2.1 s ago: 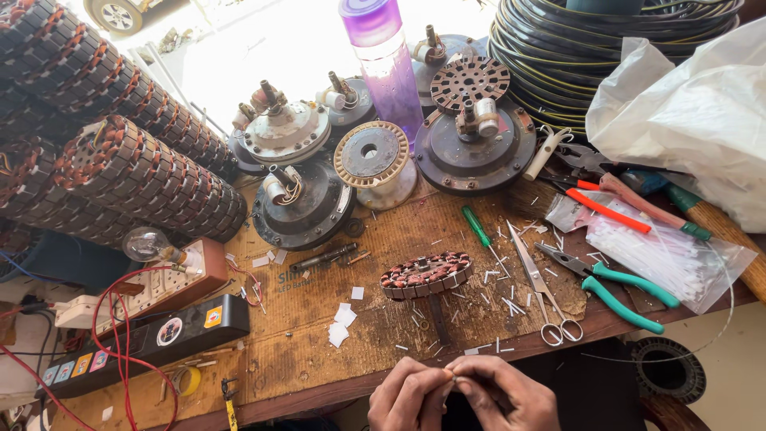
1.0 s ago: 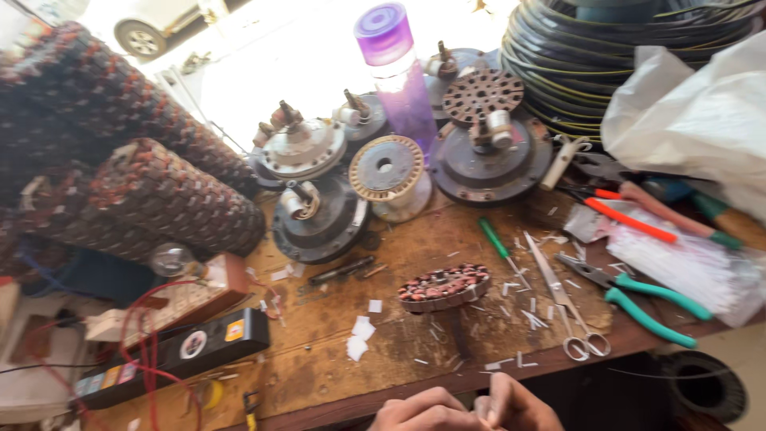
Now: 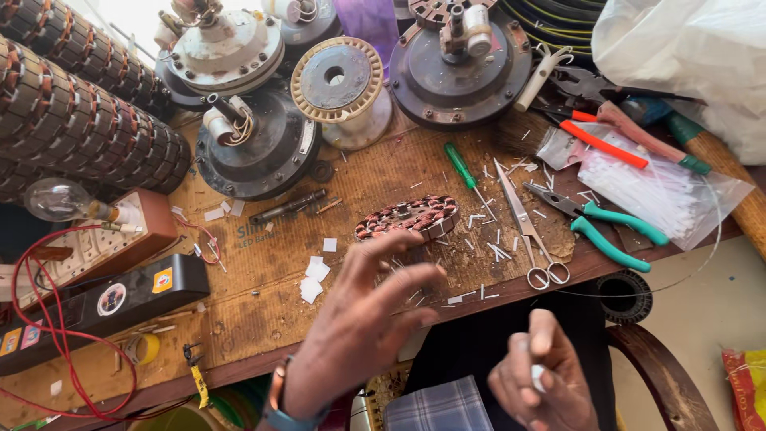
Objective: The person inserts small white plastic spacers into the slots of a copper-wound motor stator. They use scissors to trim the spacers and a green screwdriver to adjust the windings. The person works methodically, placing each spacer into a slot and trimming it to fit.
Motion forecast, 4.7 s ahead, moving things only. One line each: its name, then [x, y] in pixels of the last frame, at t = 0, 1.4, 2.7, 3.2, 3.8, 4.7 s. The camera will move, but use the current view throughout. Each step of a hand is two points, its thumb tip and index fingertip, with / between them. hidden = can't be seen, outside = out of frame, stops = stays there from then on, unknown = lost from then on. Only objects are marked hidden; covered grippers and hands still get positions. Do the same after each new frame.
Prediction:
copper-wound stator with shaft: [408, 221] [420, 242] [421, 242] [424, 243] [414, 245] [430, 240]
small white plastic spacer: [537, 376] [434, 270] [437, 247] stops
left hand: [440, 321]/[439, 276] [427, 263]/[405, 183] [429, 260]/[430, 220] [433, 260]/[433, 221] [426, 256]/[427, 221] [430, 258]/[437, 225]
right hand: [546, 374]/[536, 354] [440, 267]/[442, 260] [451, 248]/[446, 241] [451, 252]/[447, 236] [447, 253]/[442, 236] [462, 263]/[438, 247]

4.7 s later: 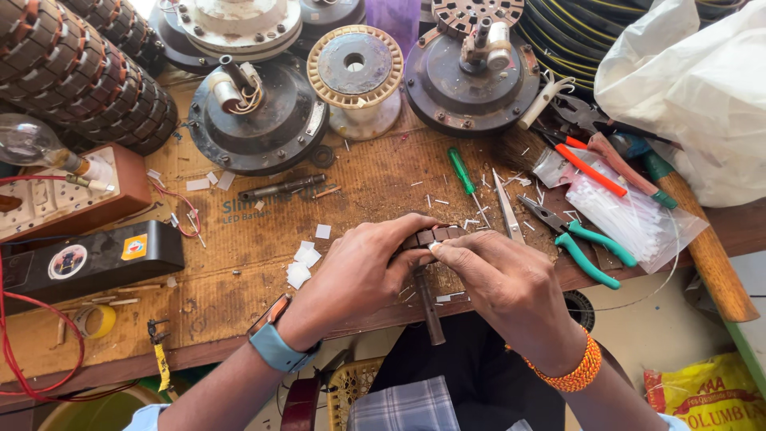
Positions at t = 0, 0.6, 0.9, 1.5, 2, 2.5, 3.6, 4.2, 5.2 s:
copper-wound stator with shaft: [429, 238] [440, 232] [437, 245] [415, 273] [413, 273] [406, 278] [414, 287] stops
small white plastic spacer: [433, 245] [429, 262] [427, 270] [422, 286] [424, 288] [418, 296] [424, 312] [426, 311] [434, 309]
left hand: [428, 255]/[436, 224] [436, 249]/[435, 223] [433, 267]/[440, 233] [431, 304]/[419, 246] [426, 289]/[398, 254] [419, 297]/[391, 267] [425, 316]/[397, 282] [429, 316]/[400, 282] [432, 318]/[409, 288]
right hand: [457, 263]/[439, 245] [453, 256]/[442, 239] [447, 268]/[448, 246] [426, 287]/[431, 245] [426, 288]/[430, 246] [418, 294]/[423, 252] [424, 315]/[426, 274] [426, 311]/[429, 274] [431, 315]/[441, 273]

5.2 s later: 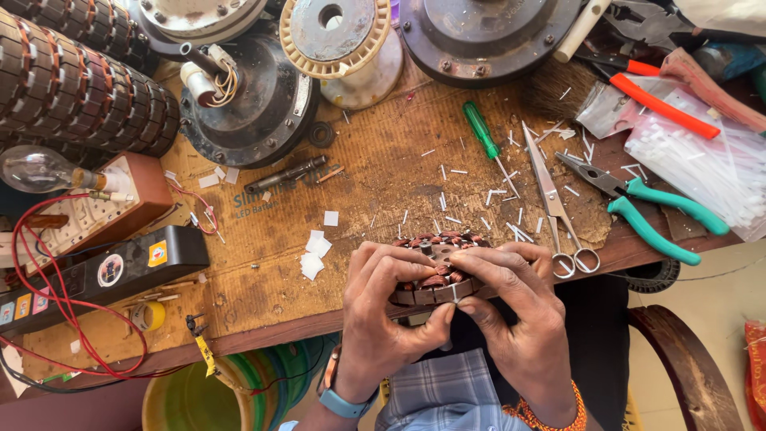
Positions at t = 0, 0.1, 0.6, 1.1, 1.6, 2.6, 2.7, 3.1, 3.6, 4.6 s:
copper-wound stator with shaft: [436, 269] [437, 270] [439, 276] [443, 261] [423, 224] [418, 190] stops
steel scissors: [554, 205] [554, 205] [554, 205] [554, 205] [554, 205] [568, 205] [569, 216] [556, 238] [566, 314] [502, 356]
small white plastic spacer: [455, 295] [454, 296] [461, 310] [455, 273] hidden hidden hidden hidden hidden hidden
small white plastic spacer: [330, 218] [330, 218] [330, 218] [330, 218] [330, 218] [330, 218] [330, 218] [329, 213] [330, 249] [480, 313]
left hand: [453, 305]/[424, 273] [458, 305]/[423, 274] [473, 323]/[431, 286] [462, 286]/[426, 255] [416, 244]/[405, 209] [295, 212]/[283, 188] [302, 211]/[290, 185] [333, 217]/[329, 194] [337, 247]/[332, 233] [472, 300]/[476, 295]
right hand: [452, 301]/[461, 253] [452, 303]/[461, 253] [460, 311]/[465, 267] [454, 282]/[463, 238] [516, 264]/[516, 264] [595, 264]/[607, 238] [593, 270]/[602, 230] [598, 285]/[619, 231] [522, 349]/[517, 321] outside/[481, 385]

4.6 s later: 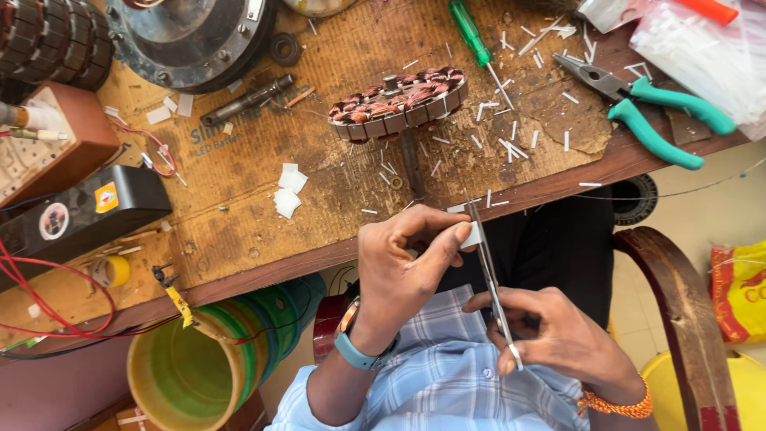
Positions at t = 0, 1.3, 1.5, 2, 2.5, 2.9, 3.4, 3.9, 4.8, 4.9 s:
steel scissors: [492, 283] [513, 259] [518, 251] [483, 275] [479, 269] [630, 193] [558, 98] [538, 96] stops
small white plastic spacer: [470, 235] [446, 220] [443, 220] [458, 221] [447, 224] [431, 218] [429, 237] [459, 212] [445, 211] [439, 218]
left hand: [460, 226]/[465, 221] [434, 221]/[435, 216] [440, 227]/[441, 209] [450, 220]/[456, 211] [441, 220]/[445, 213] [426, 219]/[424, 217] [423, 237]/[425, 229] [453, 225]/[452, 221] [439, 219]/[436, 216] [436, 214]/[429, 212]
right hand: [494, 374]/[469, 316] [505, 346]/[487, 299] [505, 340]/[486, 291] [480, 364]/[460, 299] [481, 346]/[477, 315] [587, 258]/[590, 204] [594, 141]/[596, 116] [470, 230]/[472, 210] [452, 221]/[465, 218] [450, 221]/[449, 207]

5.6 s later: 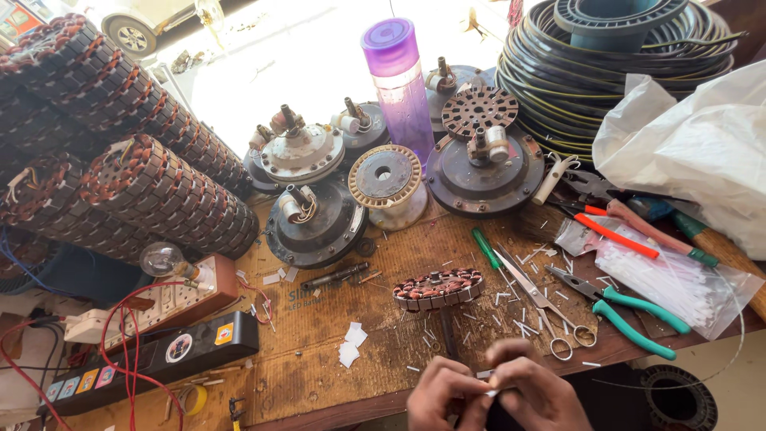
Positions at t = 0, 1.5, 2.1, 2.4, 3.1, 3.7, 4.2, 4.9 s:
small white plastic spacer: [492, 391] hidden [483, 405] hidden hidden hidden hidden outside
left hand: [491, 391]/[481, 384] [485, 414]/[476, 408] [485, 403]/[469, 401] [477, 391]/[468, 390] [472, 391]/[466, 385] outside outside outside
right hand: [507, 400]/[498, 387] outside/[491, 414] [490, 408]/[487, 394] [488, 395]/[485, 386] [480, 396]/[486, 382] outside outside outside

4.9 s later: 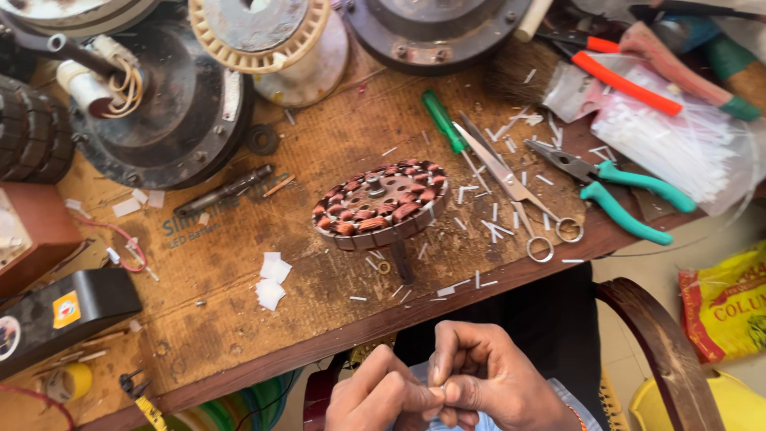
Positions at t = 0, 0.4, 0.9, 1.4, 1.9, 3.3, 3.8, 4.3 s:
copper-wound stator with shaft: [381, 205] [381, 205] [381, 205] [381, 205] [381, 205] [394, 226] [396, 217] [397, 218]
small white plastic spacer: [438, 389] hidden hidden hidden [469, 349] [425, 201] [431, 211] [425, 210]
left hand: [443, 404]/[429, 394] [445, 396]/[425, 391] [447, 390]/[429, 384] [447, 369]/[435, 359] [429, 358]/[416, 335] [408, 237]/[392, 142] [415, 228]/[401, 159] [419, 232]/[407, 172]
right hand: [449, 387]/[446, 381] [452, 384]/[448, 374] [455, 385]/[450, 372] [459, 355]/[448, 349] [483, 343]/[471, 339] [438, 203]/[445, 186] [438, 205]/[445, 202] [435, 207]/[439, 201]

